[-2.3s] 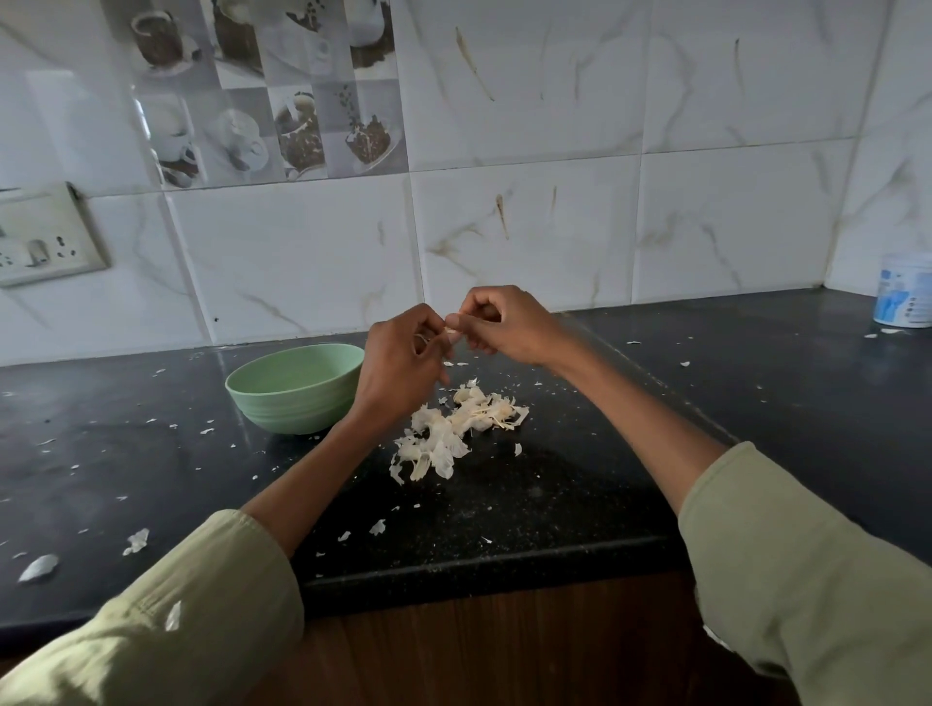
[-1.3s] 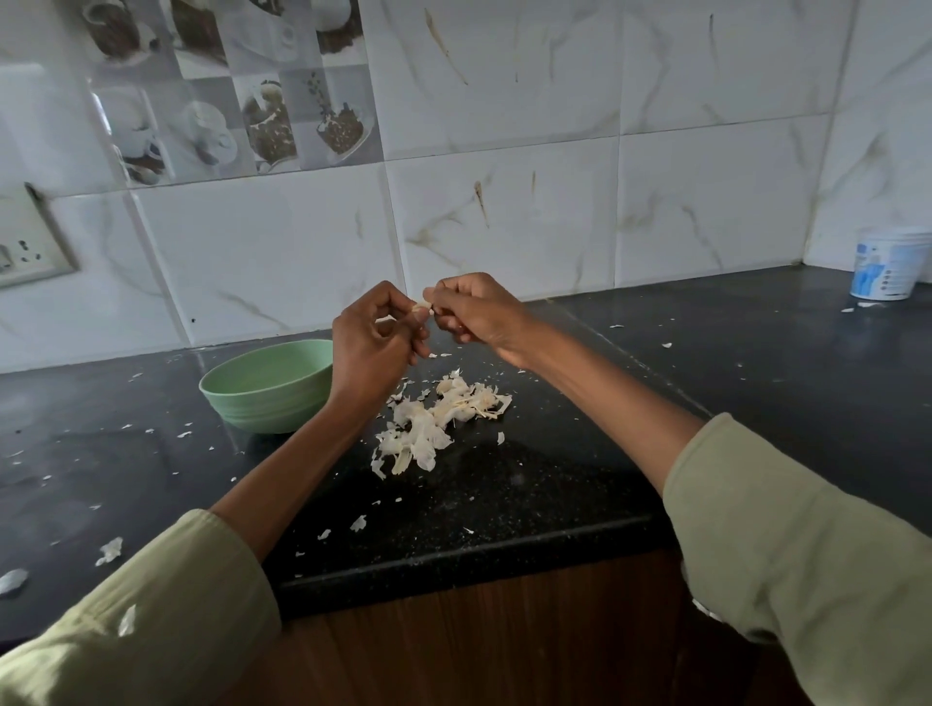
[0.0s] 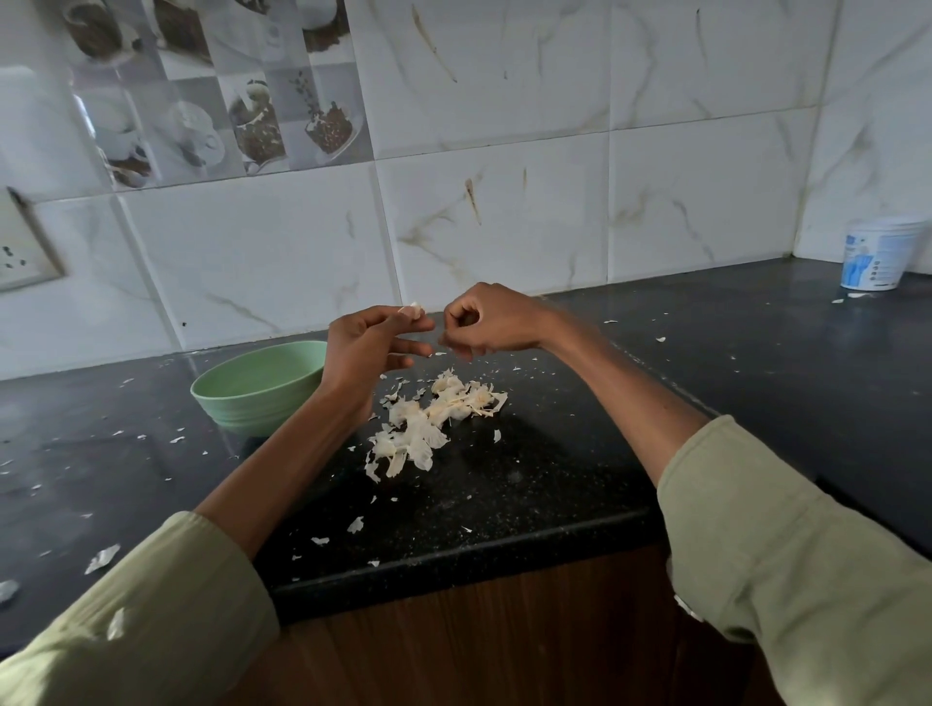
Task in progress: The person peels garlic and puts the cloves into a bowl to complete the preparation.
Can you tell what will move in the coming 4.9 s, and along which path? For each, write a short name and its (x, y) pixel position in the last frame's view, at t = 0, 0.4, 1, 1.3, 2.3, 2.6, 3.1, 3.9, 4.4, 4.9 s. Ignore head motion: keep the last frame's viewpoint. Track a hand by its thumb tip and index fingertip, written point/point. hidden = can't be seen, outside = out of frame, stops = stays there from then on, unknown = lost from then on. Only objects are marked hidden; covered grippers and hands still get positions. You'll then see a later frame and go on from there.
small garlic clove: (415, 311) (423, 318) (424, 338) (427, 326) (416, 323) (429, 315) (428, 320) (429, 317) (424, 310) (424, 318)
left hand: (413, 312)/(419, 320) (427, 322)/(420, 327) (426, 336)/(426, 343) (434, 337)/(433, 343) (405, 321)/(419, 336) (425, 338)/(421, 329) (426, 319)/(419, 322) (421, 317)/(420, 317) (428, 311)/(421, 311) (423, 319)/(416, 319)
right hand: (445, 339)/(459, 351) (449, 340)/(464, 359) (424, 331)/(438, 338) (435, 317)/(449, 338) (416, 316)/(432, 336) (439, 308)/(438, 322) (435, 323)/(437, 334) (430, 316)/(438, 332) (432, 309)/(436, 329) (438, 356)/(462, 346)

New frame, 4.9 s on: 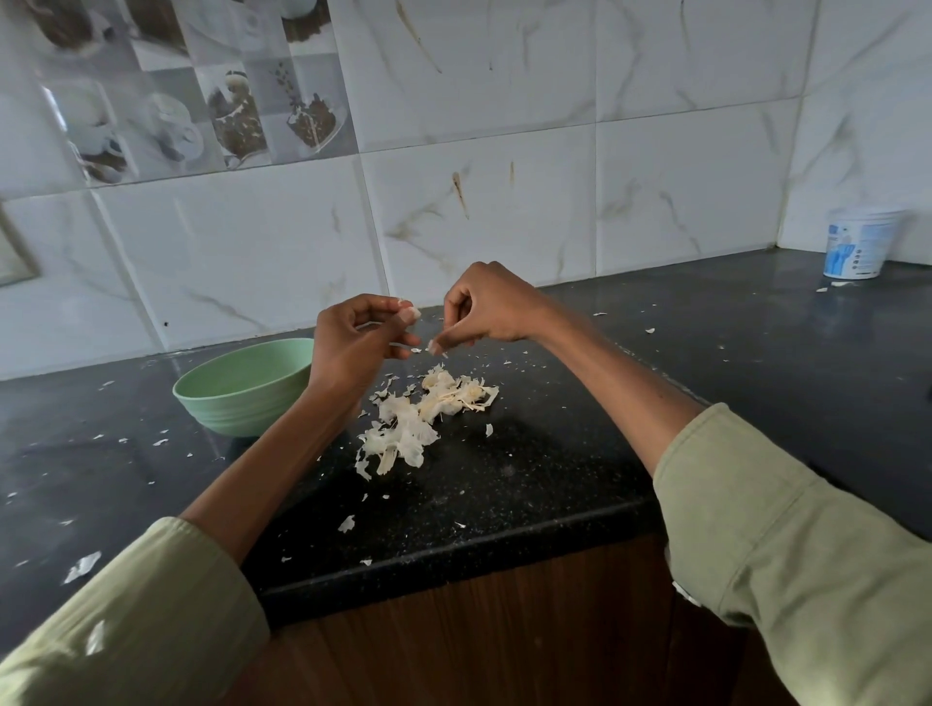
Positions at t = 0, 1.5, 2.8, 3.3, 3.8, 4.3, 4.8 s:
left hand: (411, 314)/(405, 314) (428, 312)/(396, 295) (392, 307)/(411, 315) (423, 306)/(413, 295) (424, 319)/(414, 307) (330, 291)/(335, 316) (305, 325)/(305, 345)
right hand: (428, 351)/(452, 340) (421, 319)/(416, 306) (424, 297)/(434, 311) (433, 263)/(448, 317) (428, 247)/(414, 329) (416, 318)/(435, 356) (433, 381)/(425, 376)

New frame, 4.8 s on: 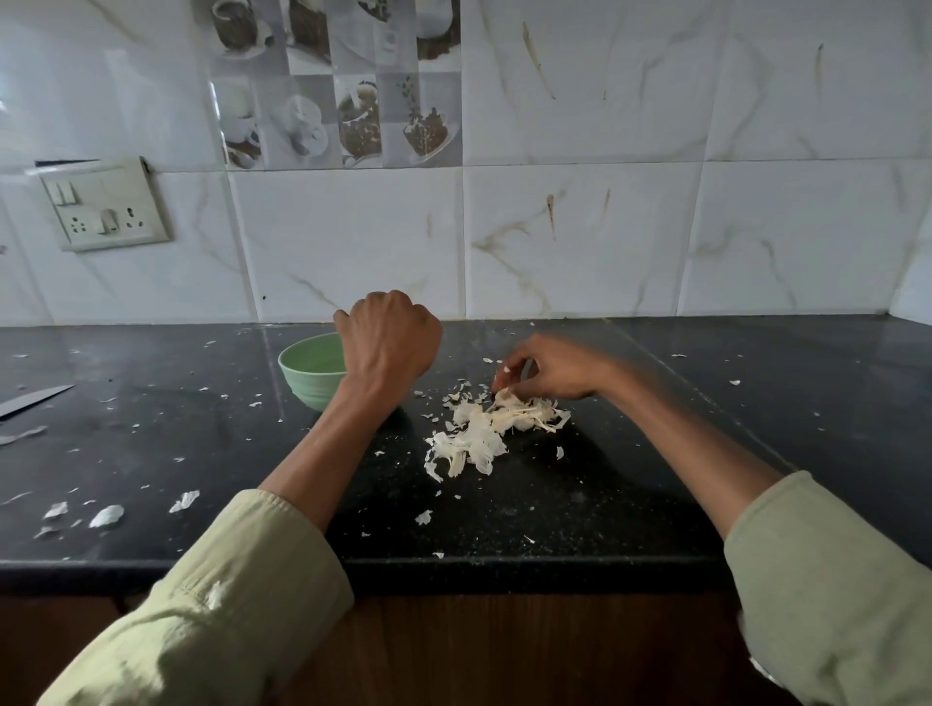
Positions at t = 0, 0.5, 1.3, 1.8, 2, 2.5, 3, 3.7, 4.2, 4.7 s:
garlic clove with papery skin: (505, 395) (509, 373) (510, 360) (513, 354) (523, 344) (509, 350) (497, 353) (498, 356) (498, 357) (501, 341)
left hand: (401, 321)/(399, 340) (501, 323)/(495, 357) (503, 340)/(504, 368) (504, 378)/(497, 374) (505, 384)/(503, 387) (509, 363)/(495, 351) (490, 354)/(492, 361) (493, 354)/(493, 362) (495, 354)/(493, 360) (500, 346)/(491, 344)
right hand: (505, 393)/(497, 387) (501, 380)/(508, 381) (505, 350)/(513, 356) (511, 347)/(514, 355) (527, 345)/(531, 349) (515, 356)/(518, 347) (523, 373)/(532, 371) (530, 355)/(533, 355) (522, 380)/(530, 376) (504, 340)/(507, 351)

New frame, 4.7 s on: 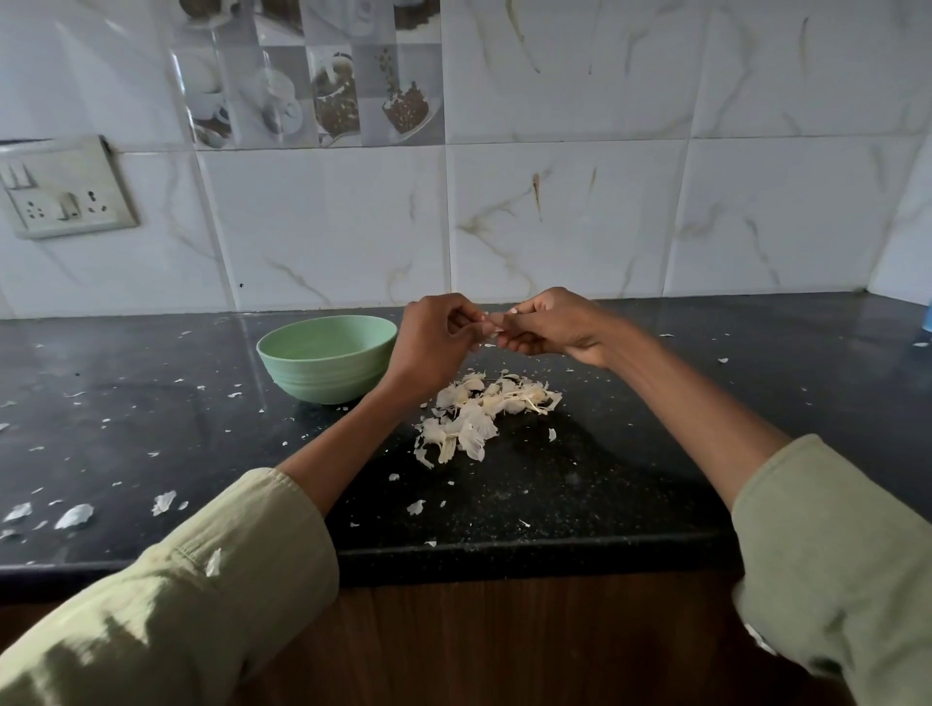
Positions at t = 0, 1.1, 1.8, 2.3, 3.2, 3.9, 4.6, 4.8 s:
left hand: (488, 329)/(479, 327) (489, 329)/(478, 316) (487, 311)/(475, 310) (483, 325)/(473, 302) (495, 323)/(476, 326) (488, 321)/(477, 328) (479, 317)/(483, 332) (480, 313)/(482, 334)
right hand: (492, 322)/(495, 334) (487, 314)/(490, 326) (485, 310)/(487, 319) (496, 311)/(496, 311) (495, 314)/(497, 319) stops

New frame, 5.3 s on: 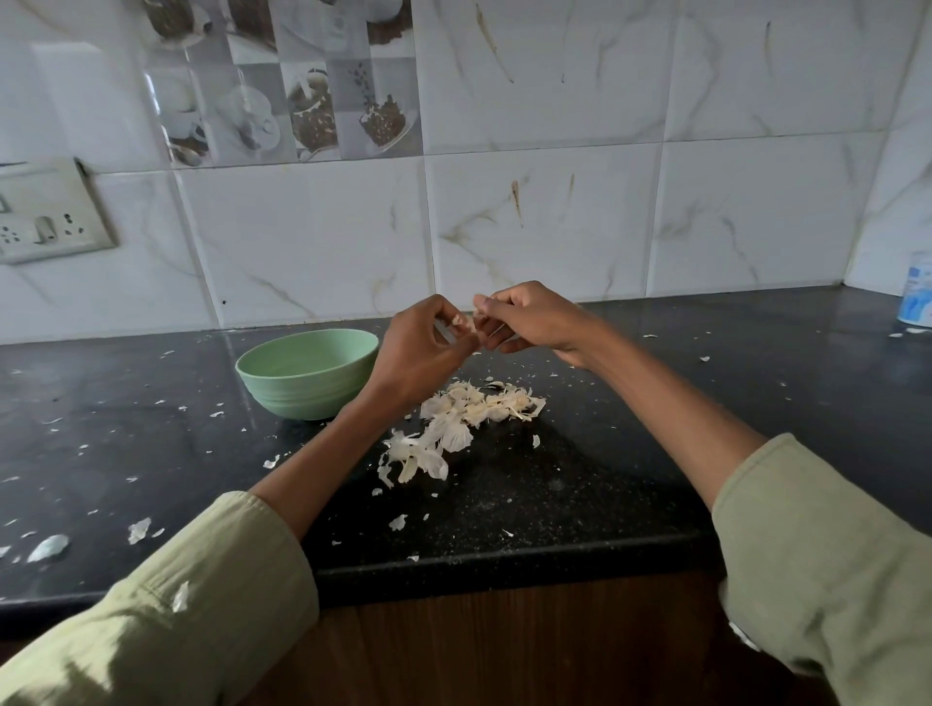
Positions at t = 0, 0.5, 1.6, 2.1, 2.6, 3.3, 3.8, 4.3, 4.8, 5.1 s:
left hand: (478, 332)/(462, 332) (481, 329)/(464, 335) (457, 325)/(456, 341) (457, 319)/(460, 337) (458, 323)/(449, 343) (477, 338)/(471, 347) (474, 335)/(463, 326) (460, 324)/(453, 329) (439, 309)/(449, 329) (445, 308)/(457, 338)
right hand: (474, 301)/(475, 327) (477, 318)/(479, 327) (474, 322)/(478, 349) (468, 309)/(473, 331) (461, 330)/(472, 334) (489, 323)/(487, 315) (483, 328)/(486, 322) (468, 330)/(472, 329) (453, 313)/(458, 345) (454, 319)/(468, 343)

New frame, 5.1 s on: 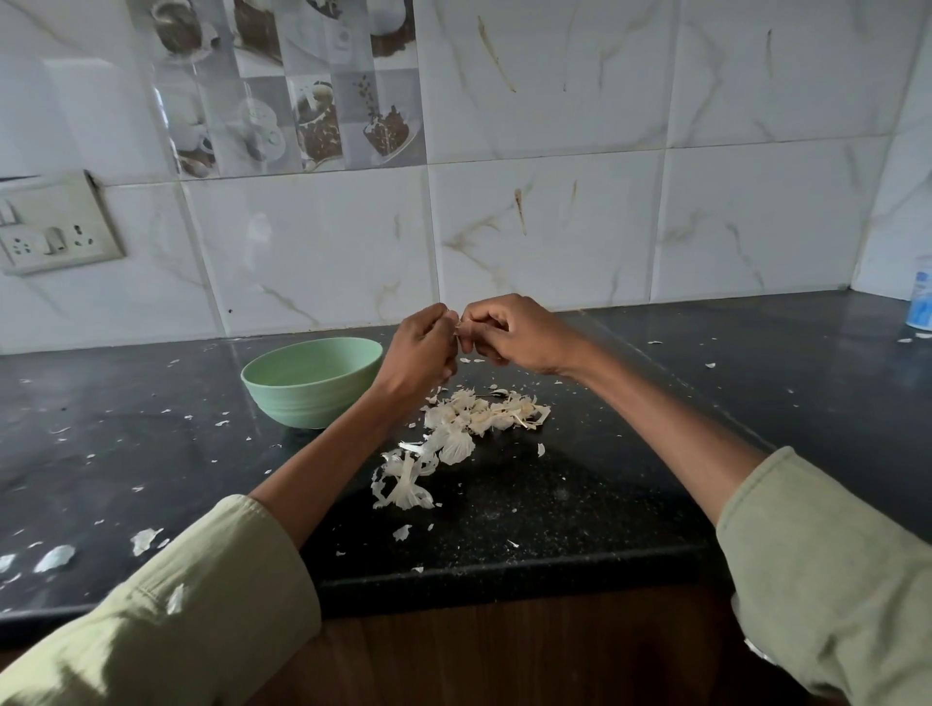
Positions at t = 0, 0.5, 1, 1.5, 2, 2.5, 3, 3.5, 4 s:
left hand: (449, 316)/(461, 346) (460, 319)/(453, 324) (474, 327)/(462, 332) (447, 317)/(452, 333) (457, 306)/(454, 323) (477, 328)/(465, 323) (465, 322)/(465, 349) (450, 325)/(460, 351) (447, 311)/(452, 337)
right hand: (458, 327)/(472, 351) (467, 334)/(474, 341) (468, 340)/(473, 333) (453, 322)/(466, 339) (464, 307)/(468, 333) (471, 300)/(490, 330) (468, 305)/(465, 342) (461, 336)/(479, 342) (465, 345)/(471, 316)

